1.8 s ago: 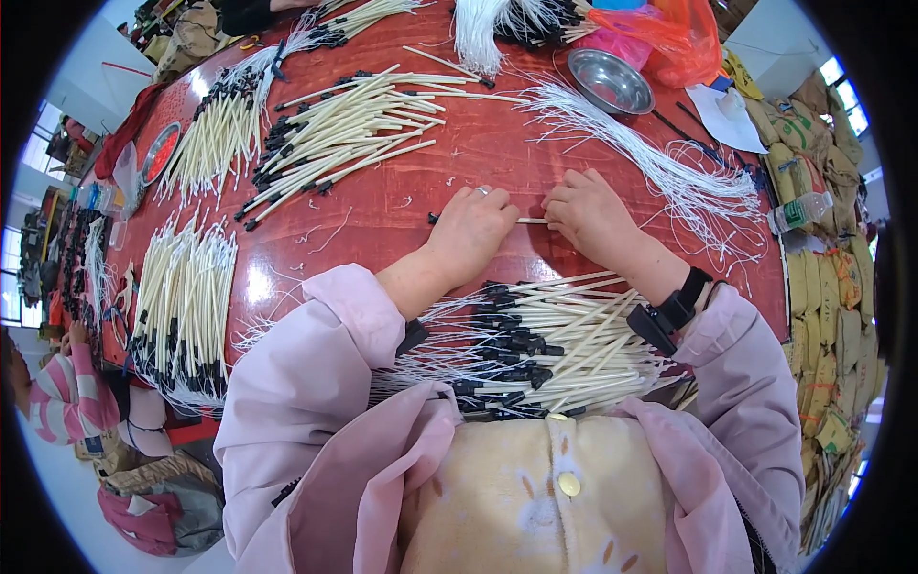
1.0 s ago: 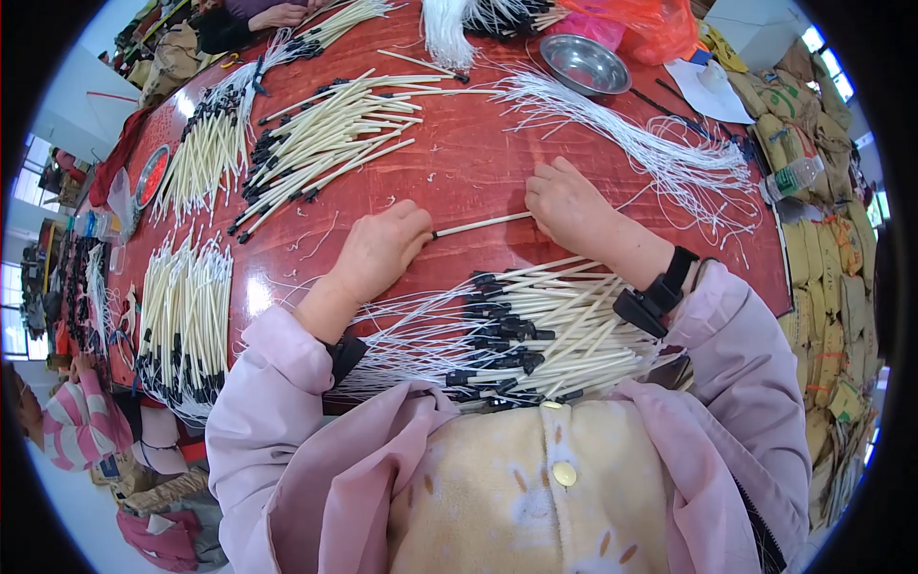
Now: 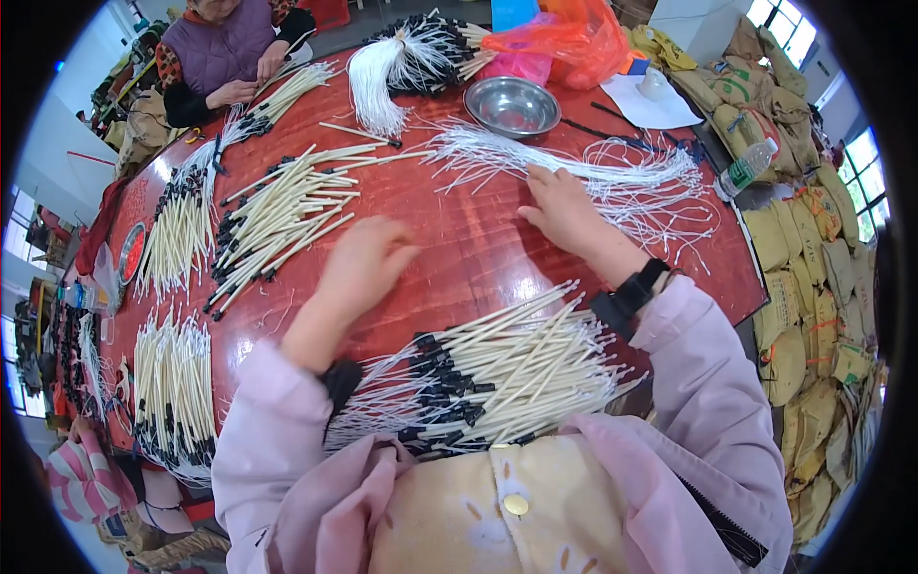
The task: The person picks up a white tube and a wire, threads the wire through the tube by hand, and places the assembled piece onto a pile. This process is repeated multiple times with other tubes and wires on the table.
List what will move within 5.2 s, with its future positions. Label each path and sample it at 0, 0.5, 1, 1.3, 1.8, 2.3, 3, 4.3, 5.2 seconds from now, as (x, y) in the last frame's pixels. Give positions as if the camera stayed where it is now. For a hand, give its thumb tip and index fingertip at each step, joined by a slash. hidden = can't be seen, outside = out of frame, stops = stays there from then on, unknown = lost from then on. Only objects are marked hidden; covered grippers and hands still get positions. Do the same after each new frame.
thin white wire: hidden hidden (490, 234) (471, 245) (440, 275) (438, 280) (431, 282) hidden (485, 258)
white tube with black tip: hidden hidden hidden hidden hidden hidden (296, 339) (409, 264) (410, 273)
left hand: (409, 252)/(402, 242) (515, 191)/(517, 185) (463, 245)/(460, 238) (436, 254)/(430, 253) (372, 299)/(359, 303) (336, 224)/(333, 216) (332, 323)/(338, 309) (377, 289)/(365, 262) (425, 273)/(430, 264)
right hand: (522, 217)/(531, 185) (522, 249)/(525, 213) (531, 260)/(527, 218) (521, 269)/(517, 226) (535, 276)/(524, 243) (528, 275)/(520, 249) (526, 274)/(521, 250) (489, 276)/(477, 223) (510, 289)/(495, 248)

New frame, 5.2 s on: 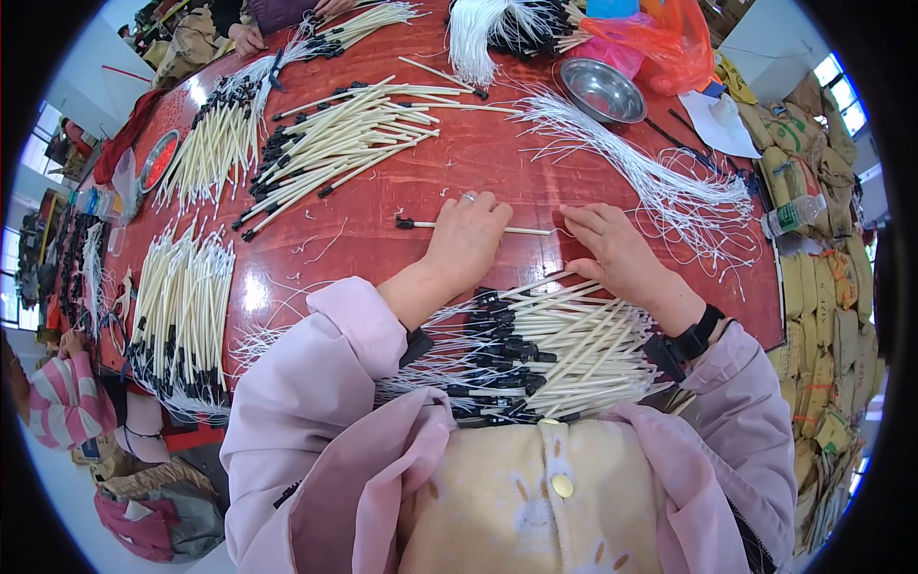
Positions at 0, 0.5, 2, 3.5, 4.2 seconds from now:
white tube with black tip: (476, 228) (482, 224) (512, 223) hidden hidden
left hand: (492, 231)/(499, 223) (511, 227)/(513, 218) (443, 206)/(427, 157) (529, 178)/(524, 156) (568, 164)/(568, 155)
right hand: (575, 267)/(569, 223) (561, 267)/(557, 219) (588, 236)/(596, 232) (602, 213)/(616, 181) (619, 231)/(630, 194)

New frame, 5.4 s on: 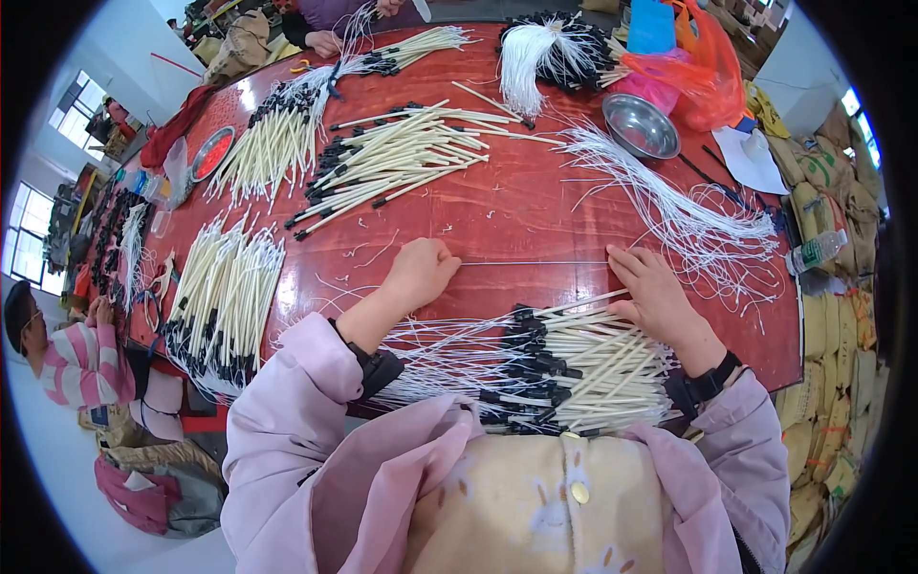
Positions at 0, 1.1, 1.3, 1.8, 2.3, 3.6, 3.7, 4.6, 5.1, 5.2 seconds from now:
thin white wire: (531, 263) (532, 263) (528, 263) (532, 262) (599, 254) hidden hidden hidden hidden hidden
white tube with black tip: hidden (382, 268) (378, 278) (386, 275) (524, 257) hidden hidden hidden hidden hidden
left hand: (457, 264)/(444, 261) (408, 263)/(410, 257) (402, 275)/(405, 267) (414, 272)/(415, 265) (569, 272)/(572, 263) (547, 209)/(534, 192) (565, 197)/(555, 184) (454, 267)/(448, 257) (397, 193)/(389, 185) (397, 197)/(392, 190)
right hand: (608, 313)/(615, 260) (607, 308)/(616, 261) (606, 308)/(616, 260) (602, 310)/(615, 260) (597, 295)/(606, 239) (626, 319)/(627, 278) (624, 311)/(625, 270) (604, 295)/(605, 241) (604, 300)/(612, 251) (601, 299)/(609, 250)

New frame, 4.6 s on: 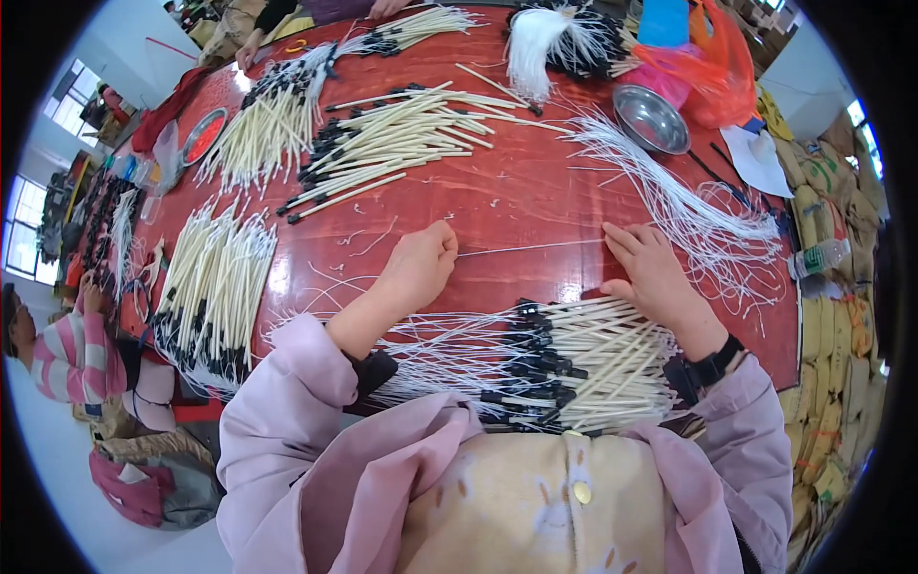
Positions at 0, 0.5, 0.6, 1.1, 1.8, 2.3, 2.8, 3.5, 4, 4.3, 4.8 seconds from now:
thin white wire: (528, 247) (526, 250) (522, 250) (522, 247) (528, 248) (606, 249) (435, 219) hidden hidden hidden hidden
white tube with black tip: (349, 194) (345, 203) (348, 203) (354, 282) (382, 272) (527, 244) (555, 263) hidden hidden hidden hidden
thin white wire: hidden hidden hidden hidden hidden hidden hidden hidden (596, 243) (533, 246) (528, 248)
left hand: (452, 257)/(445, 247) (392, 179)/(384, 170) (392, 183)/(386, 175) (407, 269)/(404, 262) (435, 259)/(435, 253) (542, 251)/(539, 229) (398, 199)/(389, 197) (574, 214)/(574, 200) (579, 239)/(579, 234) (511, 244)/(512, 240) (517, 242)/(508, 238)
right hand: (607, 289)/(609, 233) (607, 295)/(616, 244) (603, 293)/(612, 243) (600, 292)/(612, 243) (597, 293)/(614, 250) (609, 278)/(616, 227) (611, 273)/(612, 271) (650, 314)/(653, 282) (639, 283)/(639, 240) (599, 287)/(598, 235) (597, 312)/(603, 246)

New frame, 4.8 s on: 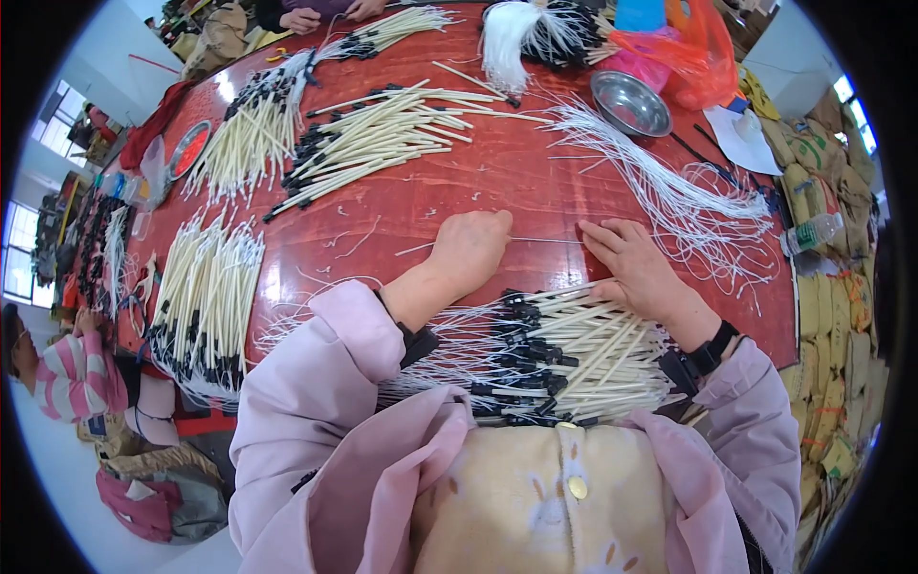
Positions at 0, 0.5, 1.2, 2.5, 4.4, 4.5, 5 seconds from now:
thin white wire: (514, 240) (491, 232) (490, 229) (492, 219) hidden hidden hidden
white tube with black tip: hidden hidden hidden (336, 248) (502, 243) (517, 244) hidden
left hand: (502, 235)/(492, 231) (382, 188)/(371, 175) (401, 167)/(401, 160) (378, 229)/(381, 221) (449, 254)/(443, 231) (476, 251)/(473, 230) (299, 294)/(290, 293)
right hand: (587, 300)/(589, 233) (584, 301)/(591, 237) (578, 295)/(591, 238) (571, 302)/(590, 244) (563, 262)/(550, 230) (570, 256)/(564, 241) (649, 331)/(652, 318)

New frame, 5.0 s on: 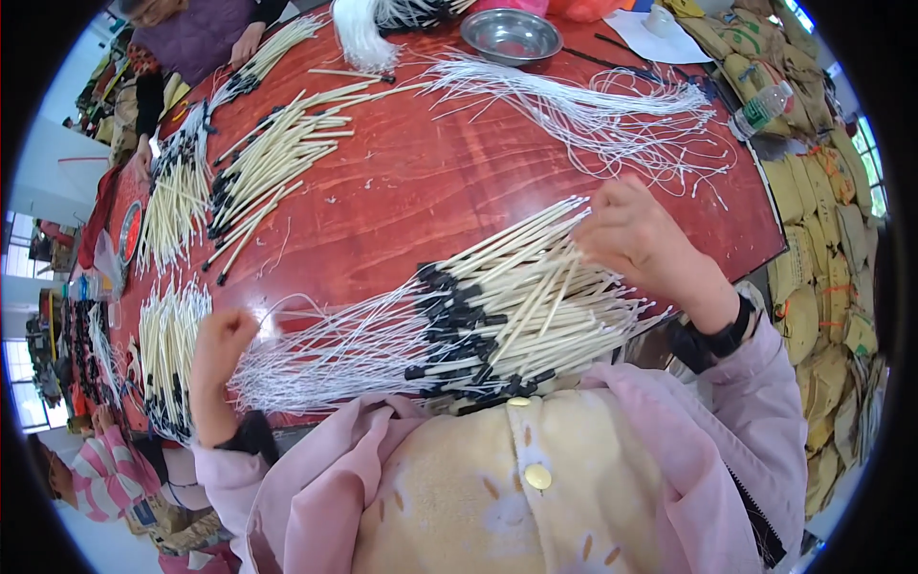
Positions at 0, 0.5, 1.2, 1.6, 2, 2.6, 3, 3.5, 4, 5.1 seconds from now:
thin white wire: hidden hidden (430, 212) (417, 223) (423, 218) (411, 221) (409, 220) (464, 191) hidden (359, 325)
white tube with black tip: (250, 232) (250, 232) (250, 232) (250, 232) (260, 233) (260, 306) (269, 309) (355, 227) (416, 196) (453, 276)
left hand: (253, 328)/(246, 331) (444, 151)/(431, 142) (353, 262)/(347, 259) (341, 262)/(331, 259) (288, 199)/(282, 191) (305, 274)/(302, 269) (314, 278)/(311, 275) (419, 211)/(420, 210) (352, 205)/(340, 193) (368, 306)/(368, 291)
right hand: (589, 266)/(588, 250) (556, 203)/(546, 162) (522, 195)/(508, 142) (523, 244)/(513, 173) (526, 243)/(522, 171) (519, 246)/(514, 170) (515, 248)/(513, 171) (517, 259)/(515, 177) (495, 206)/(477, 159) (510, 231)/(492, 224)

